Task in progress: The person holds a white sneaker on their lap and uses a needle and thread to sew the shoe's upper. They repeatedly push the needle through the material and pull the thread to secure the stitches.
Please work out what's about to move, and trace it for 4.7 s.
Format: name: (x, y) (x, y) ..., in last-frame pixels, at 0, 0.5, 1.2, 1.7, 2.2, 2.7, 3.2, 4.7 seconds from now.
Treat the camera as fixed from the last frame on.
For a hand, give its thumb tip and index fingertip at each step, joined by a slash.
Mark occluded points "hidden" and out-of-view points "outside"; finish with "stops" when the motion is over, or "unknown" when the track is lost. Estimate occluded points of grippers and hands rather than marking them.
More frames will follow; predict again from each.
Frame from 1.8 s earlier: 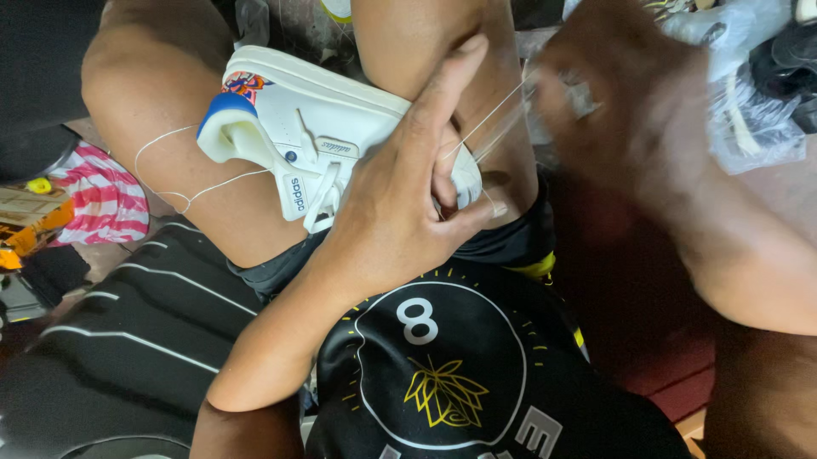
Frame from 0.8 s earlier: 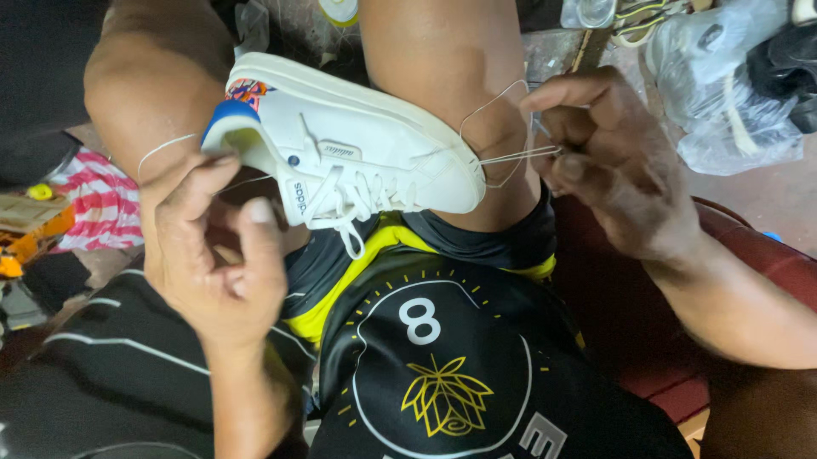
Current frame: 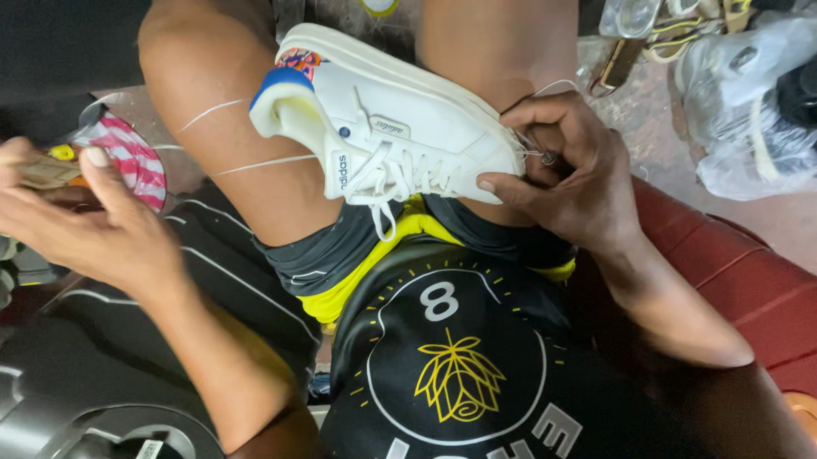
white sneaker: (386, 128) (392, 125) (404, 128) (397, 124) (398, 128) (400, 133) (398, 130) (350, 96)
wooden-handled sewing awl: (544, 157) (544, 164) (570, 168) (753, 67) (580, 163) (586, 131) (598, 131) (495, 190)
white sewing thread: (243, 167) (210, 110) (238, 179) (257, 165) (248, 170) (257, 180) (266, 170) (219, 170)
left hand: (82, 165)/(80, 163) (351, 164)/(350, 144) (386, 154)/(380, 146) (400, 175)/(397, 147) (403, 167)/(396, 139) (408, 179)/(399, 155) (400, 187)/(401, 129) (381, 168)/(364, 75)
right hand: (484, 179)/(514, 122) (484, 192)/(512, 120) (528, 201)/(544, 164) (729, 131)/(707, 112) (544, 176)/(555, 162) (565, 133)/(562, 172) (601, 92)/(582, 135) (505, 202)/(488, 175)

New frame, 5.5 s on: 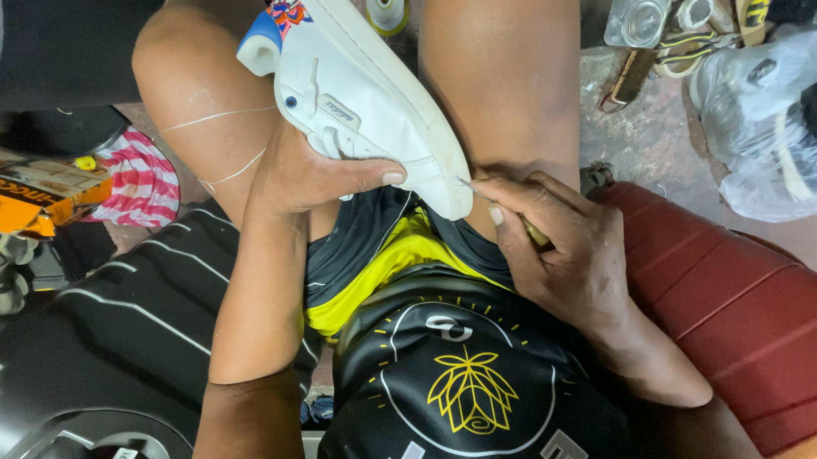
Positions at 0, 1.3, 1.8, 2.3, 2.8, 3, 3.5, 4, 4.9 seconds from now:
white sneaker: (357, 105) (352, 105) (355, 107) (357, 106) (352, 118) (357, 114) (352, 113) (355, 109) (351, 121)
wooden-handled sewing awl: (513, 214) (476, 165) (473, 162) (473, 161) (473, 176) (475, 173) (466, 167) (469, 170) hidden
left hand: (394, 179)/(387, 110) (366, 201)/(403, 128) (368, 198)/(399, 124) (363, 187)/(391, 110) (375, 192)/(397, 129) (380, 191)/(399, 124) (381, 185)/(399, 119) (384, 184)/(398, 118) (399, 197)/(406, 129)
right hand: (501, 204)/(481, 176) (515, 202)/(486, 169) (496, 182)/(494, 170) (497, 175)/(503, 166) (503, 191)/(495, 173) (500, 196)/(503, 187) (488, 178)/(494, 171) (484, 176)/(489, 167) (471, 195)/(491, 178)

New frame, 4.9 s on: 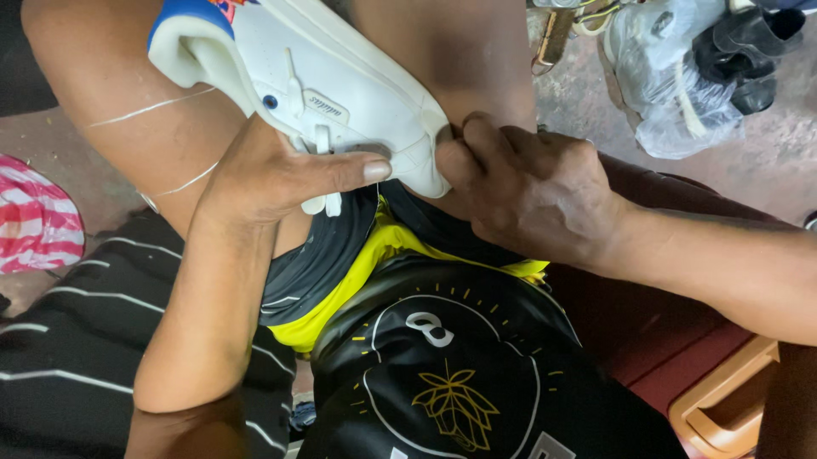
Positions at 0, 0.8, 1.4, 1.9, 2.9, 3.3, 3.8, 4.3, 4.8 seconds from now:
white sneaker: (319, 94) (346, 110) (346, 110) (349, 113) (347, 117) (340, 118) (340, 119) (349, 125) (350, 128)
wooden-handled sewing awl: hidden (497, 140) (533, 131) (486, 142) (507, 141) (485, 150) (479, 155) (498, 158) (512, 157)
white sewing thread: (181, 186) (173, 184) (252, 203) (153, 182) (165, 165) (181, 167) (181, 167) (149, 175) (148, 174)
left hand: (378, 176)/(376, 103) (93, 184)/(120, 196) (243, 209)/(228, 204) (324, 155)/(330, 127) (342, 182)/(346, 145) (340, 182)/(346, 149) (343, 184)/(350, 150) (339, 198)/(350, 165) (338, 197)/(352, 171)
right hand: (451, 168)/(472, 147) (509, 146)/(513, 137) (506, 143)/(509, 135) (511, 141)/(508, 133) (514, 158)/(558, 126) (524, 160)/(524, 153) (503, 163)/(510, 154) (534, 166)/(528, 147) (520, 169)/(572, 153)

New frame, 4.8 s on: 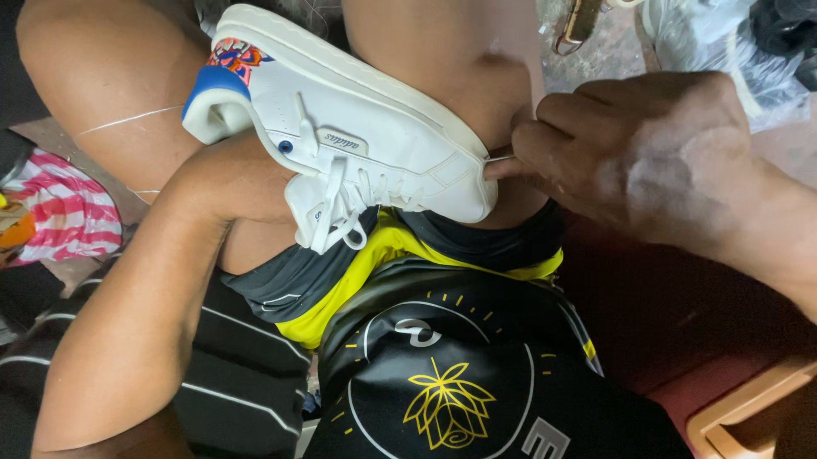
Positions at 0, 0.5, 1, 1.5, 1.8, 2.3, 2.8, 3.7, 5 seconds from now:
white sneaker: (342, 130) (343, 127) (341, 133) (339, 132) (337, 134) (340, 132) (335, 134) (331, 130) (315, 122)
wooden-handled sewing awl: (502, 158) (510, 146) (495, 151) (491, 159) (491, 157) (494, 156) (493, 161) (484, 152) (467, 139)
white sewing thread: (147, 191) (144, 186) (132, 117) (147, 185) (148, 192) (148, 189) (143, 192) (143, 190) (135, 184)
left hand: (337, 199)/(352, 171) (335, 194)/(349, 164) (328, 197)/(338, 163) (328, 200)/(335, 162) (330, 194)/(341, 164) (328, 191)/(335, 160) (326, 190)/(334, 162) (326, 187)/(336, 162) (324, 182)/(328, 150)
right hand: (512, 171)/(567, 153) (526, 167)/(569, 138) (541, 167)/(528, 141) (538, 165)/(542, 152) (510, 154)/(525, 146) (527, 172)/(537, 150) (519, 183)/(535, 158) (516, 167)/(522, 159) (506, 145)/(508, 144)

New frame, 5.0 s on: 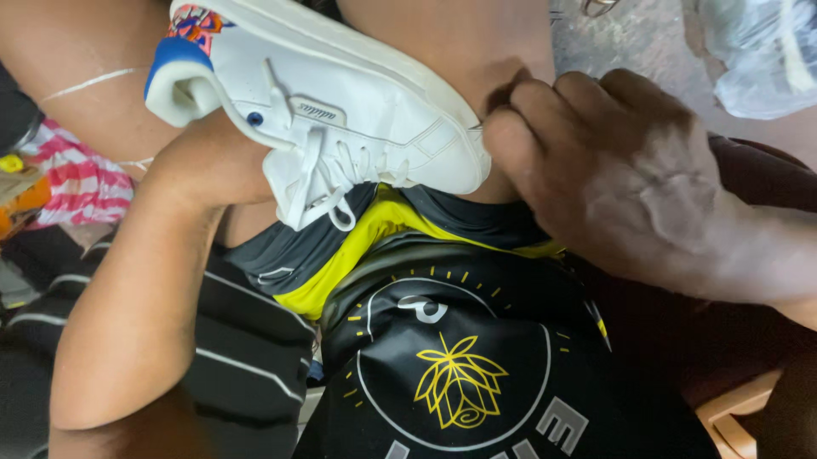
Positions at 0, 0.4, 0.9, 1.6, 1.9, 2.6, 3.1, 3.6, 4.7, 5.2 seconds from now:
white sneaker: (317, 102) (324, 108) (328, 107) (324, 105) (326, 94) (294, 99) (295, 98) (286, 103) (318, 88) (338, 74)
wooden-handled sewing awl: (477, 126) (480, 138) (510, 133) (518, 157) (517, 161) (512, 161) hidden hidden hidden (539, 128)
white sewing thread: (134, 163) (142, 164) (147, 162) (170, 153) stops
left hand: (327, 166)/(332, 131) (328, 172)/(332, 129) (325, 172)/(330, 133) (500, 202)/(477, 137) (492, 181)/(479, 135) (470, 172)/(469, 133) (471, 193)/(458, 135) (464, 196)/(455, 132) (483, 183)/(474, 106) (492, 188)/(474, 119)
right hand: (520, 134)/(521, 134) (498, 156)/(557, 136) (506, 144)/(593, 129) (556, 163)/(528, 163) (544, 174)/(536, 168) (549, 176)/(563, 189) (503, 178)/(521, 145) (493, 160)/(544, 136) (521, 144)/(516, 120) (558, 149)/(544, 110)

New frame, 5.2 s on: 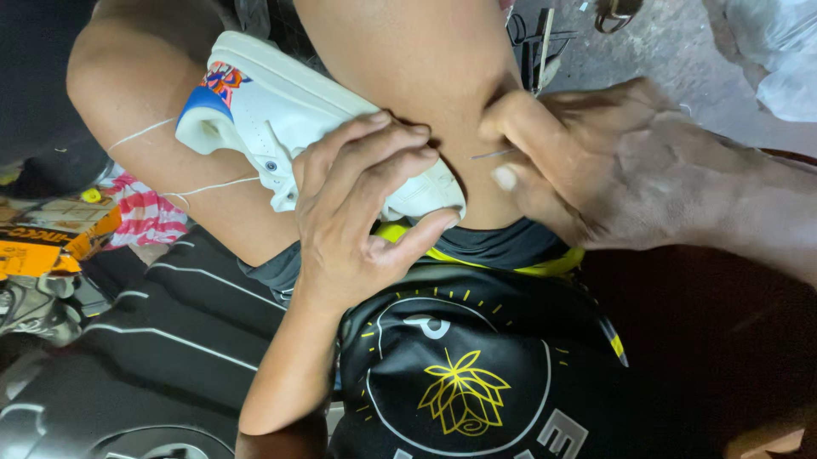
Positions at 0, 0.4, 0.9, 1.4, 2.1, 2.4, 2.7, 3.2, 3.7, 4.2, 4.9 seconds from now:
white sneaker: (304, 128) (308, 122) (306, 121) (300, 117) (289, 120) (301, 122) (297, 117) (297, 117) (297, 117) (264, 145) (229, 158)
wooden-handled sewing awl: (498, 153) (463, 177) (464, 183) (503, 175) (523, 145) (528, 143) (519, 159) (530, 189) (510, 198) (490, 207) (531, 156)
left hand: (456, 210)/(424, 155) (461, 215)/(425, 161) (463, 216)/(427, 162) (461, 209)/(421, 138) (455, 175)/(436, 134) (446, 156)/(428, 147) (412, 166)/(403, 133) (317, 186)/(307, 136) (376, 195)/(399, 137) (433, 258)/(412, 116) (425, 238)/(342, 84)
right hand: (518, 171)/(500, 137) (511, 171)/(481, 156) (505, 171)/(487, 166) (463, 213)/(462, 149) (498, 179)/(463, 132) (489, 179)/(469, 125) (523, 174)/(511, 148) (458, 198)/(446, 174) (552, 195)/(540, 194) (448, 204)/(454, 192) (551, 55)/(519, 77)

